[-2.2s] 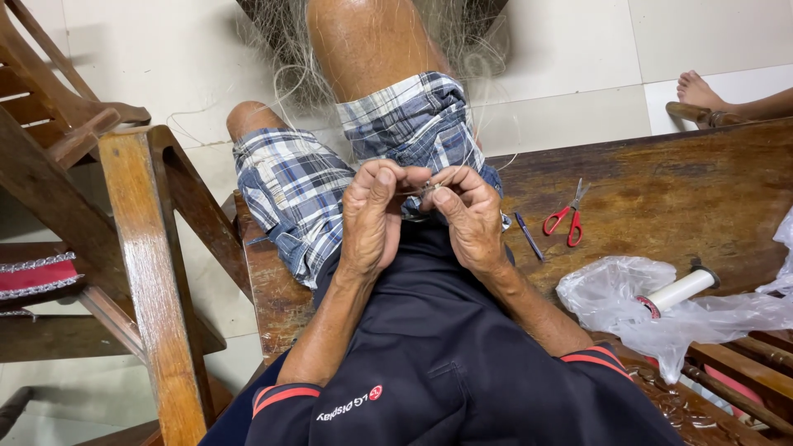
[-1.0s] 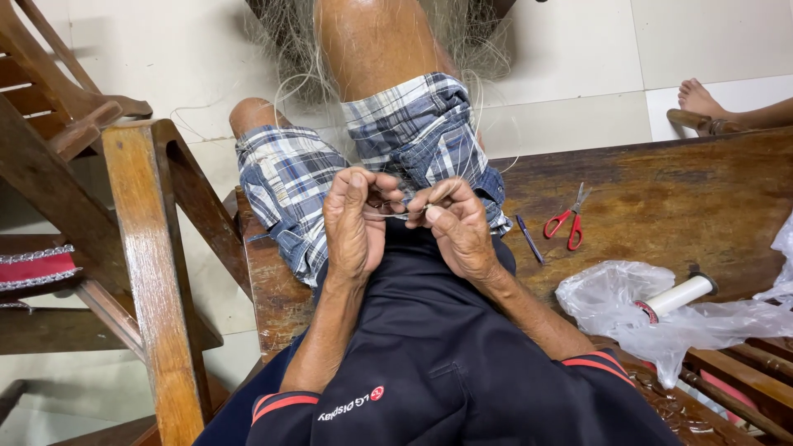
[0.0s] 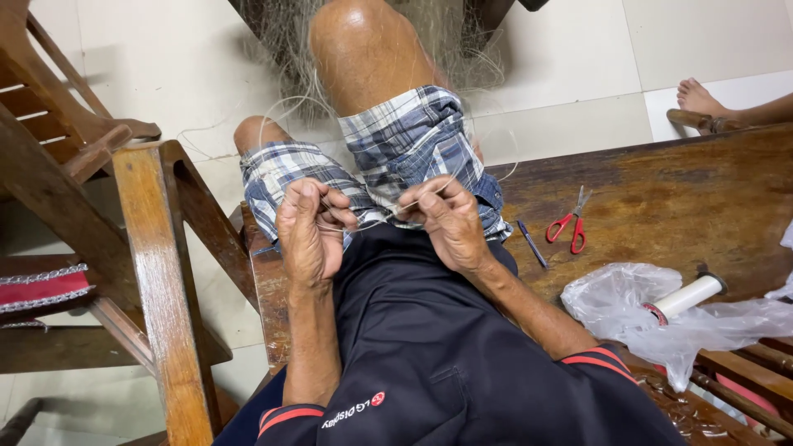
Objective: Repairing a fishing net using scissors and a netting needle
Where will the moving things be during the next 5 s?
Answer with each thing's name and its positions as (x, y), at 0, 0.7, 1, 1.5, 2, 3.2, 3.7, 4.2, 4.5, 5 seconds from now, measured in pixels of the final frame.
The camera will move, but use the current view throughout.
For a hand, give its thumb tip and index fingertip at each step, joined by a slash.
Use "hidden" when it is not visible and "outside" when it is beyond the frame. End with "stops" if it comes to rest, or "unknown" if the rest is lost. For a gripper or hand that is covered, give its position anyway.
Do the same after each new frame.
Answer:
translucent nylon fishing net: (292, 56) (294, 52) (296, 47) (297, 45) (301, 37) (294, 43) (296, 55) (297, 54) (297, 46) (298, 39)
left hand: (307, 188)/(319, 190) (192, 196)/(206, 195) (233, 191)/(237, 186) (229, 189)/(218, 180) (335, 249)/(363, 166) (99, 267)/(126, 224) (120, 238)/(144, 207) (227, 192)/(240, 179) (270, 184)/(278, 174) (256, 186)/(260, 178)
right hand: (423, 194)/(420, 194) (430, 194)/(425, 185) (401, 204)/(390, 200) (405, 211)/(395, 205) (373, 214)/(364, 203) (482, 181)/(471, 185) (502, 176)/(493, 179) (540, 164)/(532, 167) (570, 158)/(558, 161) (482, 193)/(475, 191)

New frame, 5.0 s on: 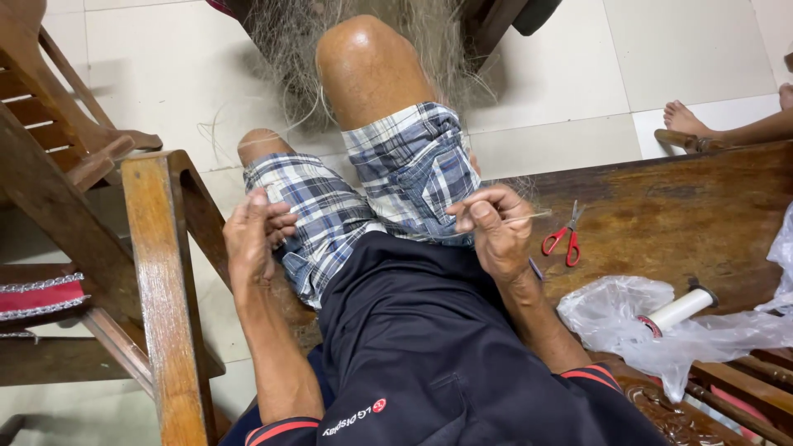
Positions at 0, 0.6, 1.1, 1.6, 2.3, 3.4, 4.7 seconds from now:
translucent nylon fishing net: (301, 56) (309, 49) (304, 47) (300, 52) (297, 64) (300, 71) (360, 46)
left hand: (256, 195)/(260, 187) (378, 258)/(418, 245) (237, 228)/(264, 213) (171, 238)/(177, 210) (132, 246)/(123, 212) (275, 199)/(291, 177) (203, 136)/(185, 95)
right hand: (475, 203)/(469, 200) (381, 253)/(378, 247) (420, 207)/(405, 208) (454, 194)/(438, 190) (511, 172)/(492, 165) (595, 158)/(572, 143) unknown

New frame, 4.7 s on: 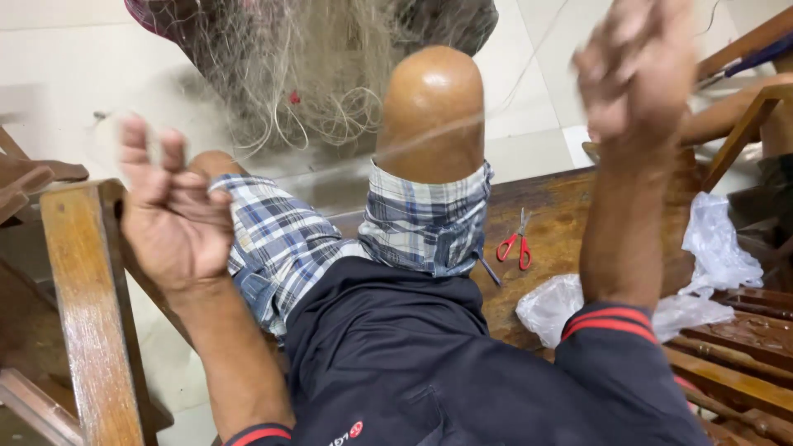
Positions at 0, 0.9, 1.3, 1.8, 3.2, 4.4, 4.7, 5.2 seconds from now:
translucent nylon fishing net: (316, 68) (304, 72) (300, 77) (300, 71) (283, 77) (296, 101) (283, 100) (258, 94)
left hand: (151, 161)/(130, 118) (182, 197)/(175, 169) (252, 202)/(255, 190) (349, 146)/(341, 117) (417, 76)/(409, 45) (339, 113)/(308, 50) (305, 201)/(302, 194) (242, 212)/(251, 214)

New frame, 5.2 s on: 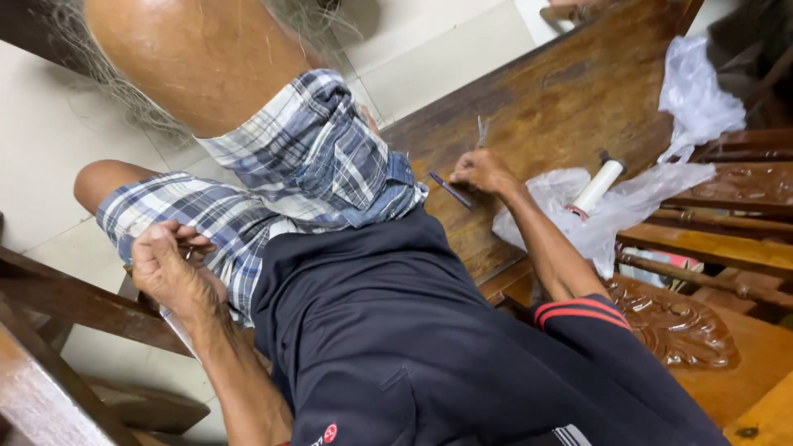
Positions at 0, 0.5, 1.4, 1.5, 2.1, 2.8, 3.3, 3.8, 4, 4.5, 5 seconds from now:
translucent nylon fishing net: (105, 81) (135, 93) (153, 108) (154, 107) (160, 108) (126, 127) (139, 132) (165, 135) (166, 129) (126, 137) (91, 160)
dark blue pen-like tool: (450, 190) (435, 186) (392, 195) (370, 208) (370, 190) (379, 185) (357, 188) (331, 201) (334, 204) (370, 165) (397, 152)
left hand: (154, 230)/(168, 228) (233, 216)/(250, 214) (212, 220)/(230, 213) (224, 221)/(247, 221) (251, 202)/(271, 196) (236, 160)/(214, 130) (184, 203)/(177, 190) (240, 207)/(246, 209) (244, 198)/(257, 198) (117, 235)/(125, 222) (19, 324)/(13, 308)
right hand: (451, 182)/(454, 177) (436, 187)/(447, 187) (430, 148)/(432, 138) (413, 164)/(414, 155) (379, 167)/(386, 148) (387, 161)/(388, 155) (366, 165)/(363, 146) (349, 165)/(349, 164) (351, 163)/(354, 164) (376, 128)/(383, 129) (401, 113)/(413, 110)

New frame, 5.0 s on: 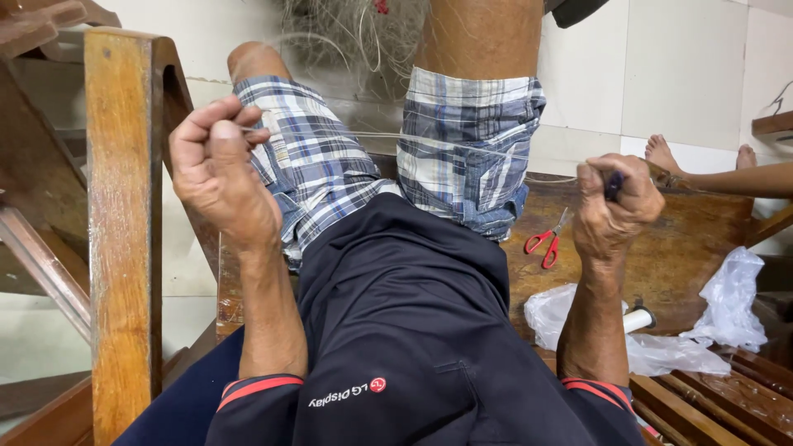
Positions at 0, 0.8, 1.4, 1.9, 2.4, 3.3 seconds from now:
translucent nylon fishing net: (365, 40) (353, 39) (350, 35) (358, 18) (389, 5) (374, 6)
dark blue pen-like tool: (612, 185) (696, 155) (714, 123) outside (704, 146) (608, 178)
left hand: (221, 125)/(221, 109) (252, 83)/(244, 78) outside outside outside (285, 125)/(294, 91)
right hand: (584, 159)/(596, 162) (659, 125)/(668, 137) (681, 92)/(686, 113) (772, 81)/(763, 93) unknown

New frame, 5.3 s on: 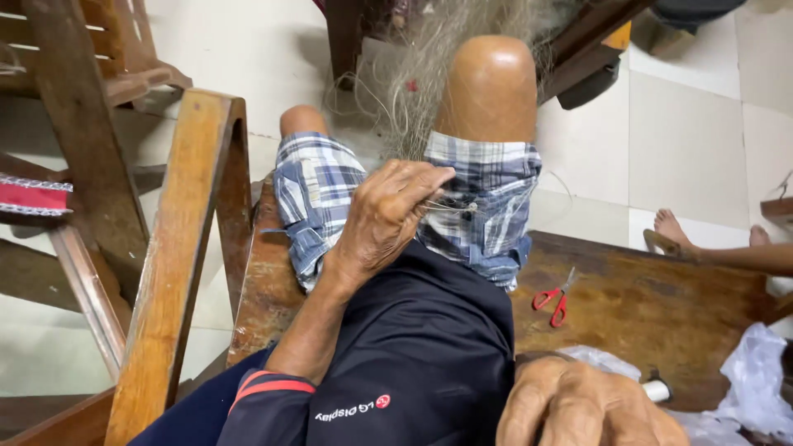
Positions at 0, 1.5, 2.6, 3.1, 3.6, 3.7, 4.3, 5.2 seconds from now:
translucent nylon fishing net: (419, 74) (439, 62) (414, 74) (405, 82) (409, 86) (410, 81) (410, 85) (400, 89)
left hand: (445, 190)/(455, 172) (501, 264)/(507, 258) (535, 266)/(537, 261) (615, 269)/(607, 266) (632, 272)/(606, 256) (609, 296)/(625, 285) (454, 191)/(498, 190) (341, 158)/(360, 147)
right hand: outside (700, 249)/(670, 239) (646, 233)/(603, 211) (597, 246)/(565, 226) (602, 226)/(583, 216) (615, 231)/(598, 224) (653, 268)/(641, 258) (575, 224)/(570, 219)

